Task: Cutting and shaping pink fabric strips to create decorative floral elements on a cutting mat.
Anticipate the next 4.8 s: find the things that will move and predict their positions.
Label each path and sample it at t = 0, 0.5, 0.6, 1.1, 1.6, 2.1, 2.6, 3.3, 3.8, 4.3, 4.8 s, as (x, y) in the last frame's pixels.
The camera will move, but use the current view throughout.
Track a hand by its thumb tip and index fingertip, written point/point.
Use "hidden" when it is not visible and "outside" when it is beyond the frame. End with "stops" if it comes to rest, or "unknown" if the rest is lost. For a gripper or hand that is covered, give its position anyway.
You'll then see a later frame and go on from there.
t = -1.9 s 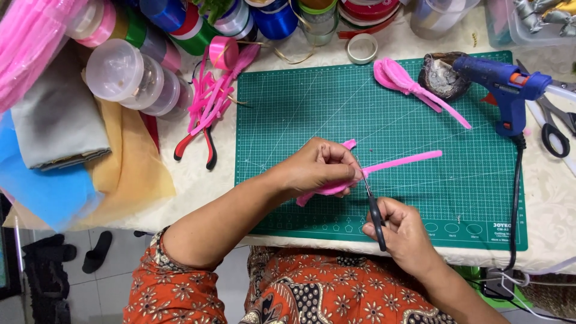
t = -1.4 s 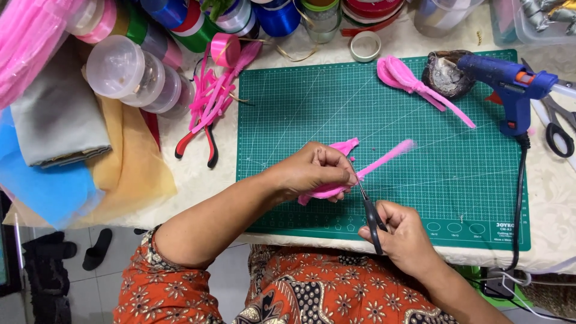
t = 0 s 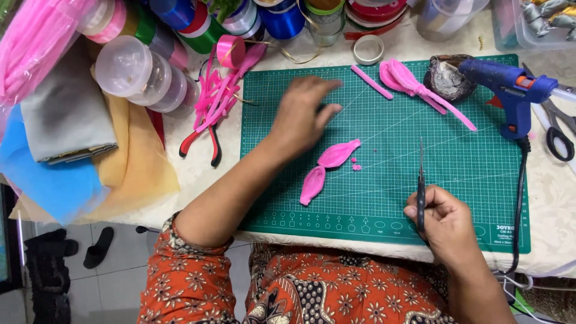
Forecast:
small black scissors with orange-lined handles: (421, 191) (424, 186) (425, 185) (421, 186) (424, 185) (425, 184) (421, 187) (393, 192) (394, 197) (389, 201) (385, 206)
pink pipe-cleaner petal: (306, 127) (297, 111) stops
pink pipe-cleaner petal: (337, 154) (337, 154) (337, 154) (337, 154) (340, 141) (336, 135) (331, 127) stops
pink pipe-cleaner petal: (401, 76) (401, 76) (401, 76) (401, 76) (401, 76) (412, 87) (391, 108) (360, 153) (363, 159) (355, 163) (352, 173)
pink pipe-cleaner strip: (372, 82) (375, 103) (361, 107) hidden hidden hidden hidden hidden hidden hidden hidden
long pink pipe-cleaner strip: (454, 111) (454, 111) (454, 111) (454, 111) (454, 111) (449, 110) (459, 107) (439, 147) (437, 153) (431, 163) (424, 161)
left hand: (340, 107)/(340, 82) (353, 94)/(355, 93) (338, 99)/(336, 99) (308, 145)/(313, 135) (330, 126)/(340, 112) (411, 91)/(408, 84) (406, 114)/(405, 104) (384, 153)/(381, 159) (381, 158)/(387, 165) (375, 167)/(379, 171) (377, 174)/(374, 179)
right hand: (406, 211)/(419, 211) (409, 206)/(425, 210) (410, 207)/(424, 211) (402, 205)/(413, 209) (406, 204)/(418, 209) (409, 205)/(426, 211) (406, 206)/(419, 211) (381, 217)/(386, 204) (380, 212)/(389, 215) (374, 221)/(386, 217) (374, 227)/(392, 228)

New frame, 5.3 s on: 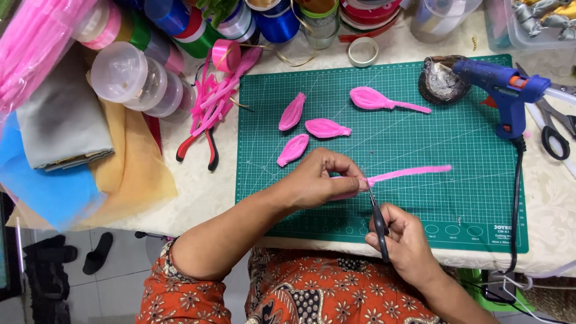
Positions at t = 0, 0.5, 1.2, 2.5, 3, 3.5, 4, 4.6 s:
small black scissors with orange-lined handles: (376, 214) (375, 220) (375, 224) (374, 227) (375, 229) (399, 200) (413, 197) (390, 221)
pink pipe-cleaner petal: (342, 187) (340, 192) (334, 197) (329, 203) (326, 207) (299, 123) (302, 113) (305, 111)
long pink pipe-cleaner strip: (410, 171) (370, 166) (371, 168) (350, 162) (385, 140) stops
left hand: (368, 185)/(364, 190) (365, 190)/(364, 194) (358, 194)/(361, 196) (354, 199)/(359, 200) (355, 208)/(351, 213) (318, 126)/(315, 124) (350, 139)/(346, 117) (379, 104)/(381, 84)
right hand: (366, 236)/(381, 235) (366, 242)/(379, 236) (369, 248)/(365, 238) (366, 252)/(383, 244) (368, 251)/(394, 247) (394, 221)/(390, 235) (407, 220)/(403, 228) (401, 243)/(426, 248)

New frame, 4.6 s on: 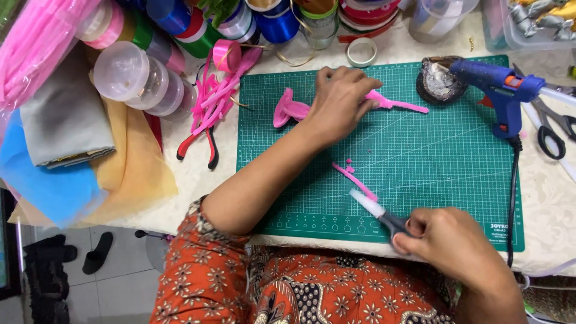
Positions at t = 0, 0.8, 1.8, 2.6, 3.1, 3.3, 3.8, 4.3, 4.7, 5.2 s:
small black scissors with orange-lined handles: (387, 219) (401, 191) (384, 202) (375, 209) (440, 153) (444, 145) stops
pink pipe-cleaner petal: (373, 98) (350, 133) (351, 174) (339, 180) (310, 154) (322, 174) (301, 164) stops
short pink pipe-cleaner strip: (410, 106) (410, 112) (413, 170) (377, 195) stops
left hand: (377, 103)/(379, 83) (373, 132)/(377, 130) (373, 180)/(375, 183) (364, 180)/(363, 189) (326, 155)/(324, 156) (330, 176)/(328, 174) (356, 163)/(353, 150) (366, 172)/(363, 173) (366, 198)/(365, 198) (43, 239)/(35, 241)
right hand: (398, 241)/(422, 246) (399, 212)/(422, 221) (368, 236)/(391, 215) (365, 232)/(388, 231) (437, 183)/(478, 153) (440, 174)/(460, 168) (393, 187)/(390, 157) (391, 170)/(385, 166) (367, 200)/(378, 196) (358, 213)/(359, 201)

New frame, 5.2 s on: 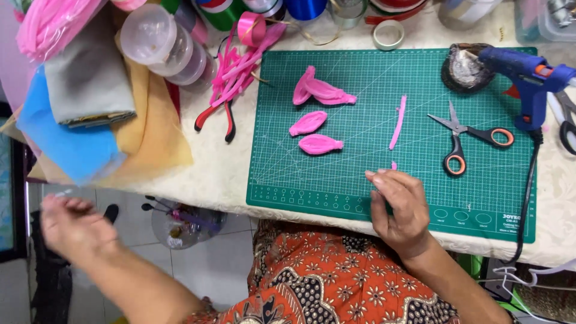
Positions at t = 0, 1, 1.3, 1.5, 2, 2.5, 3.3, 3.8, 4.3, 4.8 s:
long pink pipe-cleaner strip: (399, 122) (399, 122) (399, 122) (399, 122) (399, 122) (399, 122) (399, 122) (399, 122) (399, 122) (361, 158)
short pink pipe-cleaner strip: (393, 167) (393, 167) (403, 179) (395, 182) (413, 178) (408, 158) (410, 133) (403, 136) (398, 130) (365, 128)
left hand: (61, 196)/(54, 197) (203, 149)/(128, 163) (356, 186)/(350, 144) (370, 194)/(369, 155) (385, 177)/(386, 168) (380, 164)/(384, 149) (386, 154)/(387, 153) (378, 151)/(378, 151) (361, 148)/(361, 148) (348, 137)/(349, 140)
right hand: (373, 192)/(376, 179) (367, 204)/(382, 180) (383, 194)/(383, 188) (392, 189)/(388, 183) (400, 183)/(395, 175) (392, 178)/(387, 175) (400, 166)/(390, 164) (398, 167)/(387, 173) (386, 144)/(403, 145) (356, 160)/(356, 160)

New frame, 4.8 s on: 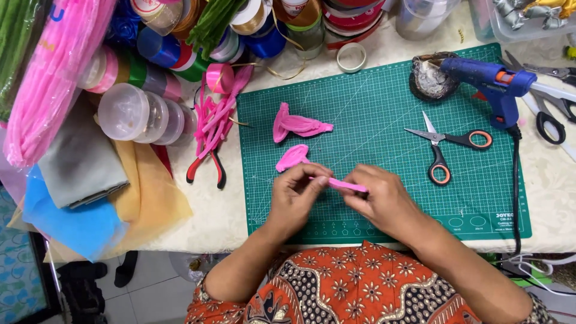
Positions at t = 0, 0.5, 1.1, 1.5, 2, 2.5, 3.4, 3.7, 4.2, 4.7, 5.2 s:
pink pipe-cleaner petal: (280, 123) (280, 123) (280, 112) (286, 123) (296, 107) (305, 83) (313, 105) (321, 111) stops
pink pipe-cleaner petal: (311, 130) (311, 130) (336, 111) (341, 135) stops
pink pipe-cleaner petal: (292, 157) (292, 157) (292, 157) (303, 144) (332, 127) (335, 164) stops
pink pipe-cleaner petal: (300, 123) (300, 123) (333, 99) (336, 103) (336, 103) (346, 93) (344, 115) (353, 114) (350, 116) (353, 125) (353, 125)
pink pipe-cleaner petal: (242, 76) (242, 76) (242, 76) (242, 76) (242, 76) (242, 76) (242, 76) (242, 76) (244, 70) (294, 95) (320, 115)
left hand: (328, 176)/(329, 178) (186, 126)/(188, 119) (286, 124)/(285, 112) (280, 115)/(292, 109) (308, 110)/(302, 106) (316, 83)/(316, 70) (325, 106)/(318, 90) (240, 87)/(243, 70) (234, 89)/(228, 67) (289, 101)/(291, 102) (300, 103)/(321, 100)
right hand: (342, 191)/(342, 191) (321, 137)/(310, 122) (338, 121)/(333, 119) (304, 151)/(299, 144) (345, 110)/(345, 102) (354, 99)/(350, 90) (353, 116)/(356, 111) (361, 109)/(361, 103) (355, 112)/(359, 107) (359, 104)/(357, 99) (342, 130)/(338, 120)

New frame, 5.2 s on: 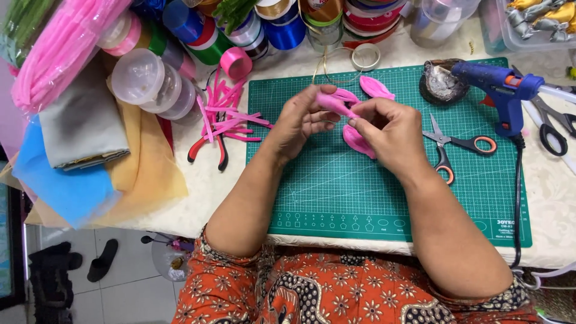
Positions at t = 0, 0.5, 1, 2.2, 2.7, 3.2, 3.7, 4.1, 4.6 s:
small black scissors with orange-lined handles: (445, 142) (445, 142) (445, 142) (429, 170) (373, 180) (369, 173) (371, 177) (371, 180) (375, 186)
pink pipe-cleaner petal: (333, 103) (322, 117) (323, 125) (326, 121) (330, 129) (334, 133) (336, 142) (334, 144) (335, 152)
left hand: (317, 86)/(335, 89) (335, 119)/(335, 107) (337, 116)/(336, 122) (342, 118)/(342, 123) (350, 130)/(354, 133) (351, 135)/(355, 140) (357, 149)/(359, 153) (358, 150)/(357, 154) (359, 158)/(360, 161)
right hand: (353, 120)/(350, 108) (350, 115)/(349, 115) (403, 159)/(431, 130) (422, 187)/(442, 176) (364, 201)/(370, 192) (361, 195)/(370, 190) (361, 199)/(377, 197) (359, 200)/(376, 202) (363, 205)/(379, 203)

